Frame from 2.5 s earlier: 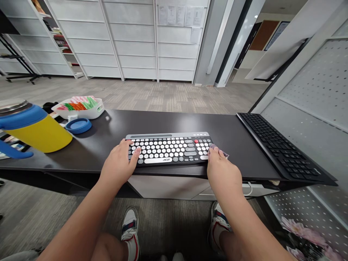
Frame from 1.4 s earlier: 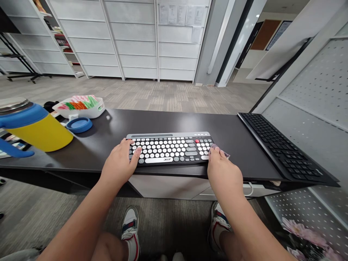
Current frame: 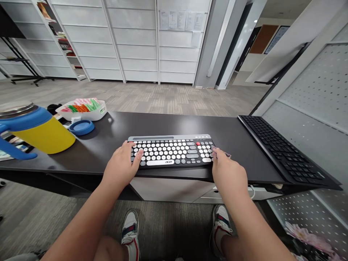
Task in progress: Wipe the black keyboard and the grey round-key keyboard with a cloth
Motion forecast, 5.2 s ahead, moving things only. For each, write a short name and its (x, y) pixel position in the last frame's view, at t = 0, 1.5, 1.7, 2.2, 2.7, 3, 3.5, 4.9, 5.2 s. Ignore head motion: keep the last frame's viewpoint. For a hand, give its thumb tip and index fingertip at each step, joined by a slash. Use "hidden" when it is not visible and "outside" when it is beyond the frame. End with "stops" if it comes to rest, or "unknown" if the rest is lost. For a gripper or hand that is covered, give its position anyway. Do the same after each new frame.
purple patterned cloth: (219, 153) hidden (232, 139) (210, 148) stops

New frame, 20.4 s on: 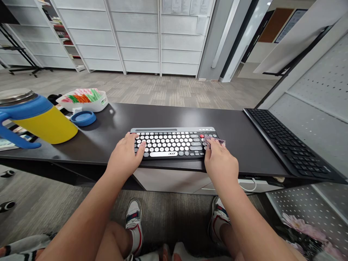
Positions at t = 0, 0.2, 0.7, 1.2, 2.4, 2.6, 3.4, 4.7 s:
purple patterned cloth: (214, 141) (214, 142) (214, 141) (214, 141) (214, 141) (214, 141) (192, 149) (135, 161)
left hand: (143, 143)/(139, 136) (143, 143)/(139, 136) (144, 143)/(139, 136) (143, 143)/(139, 136) (144, 143)/(139, 136) (144, 143)/(140, 136) (144, 143)/(140, 136) (116, 132)/(132, 135)
right hand: (209, 148)/(208, 140) (210, 148)/(209, 141) (209, 148)/(209, 140) (209, 148)/(209, 141) (209, 148)/(208, 141) (210, 149)/(208, 141) (191, 159)/(187, 149) (128, 177)/(125, 165)

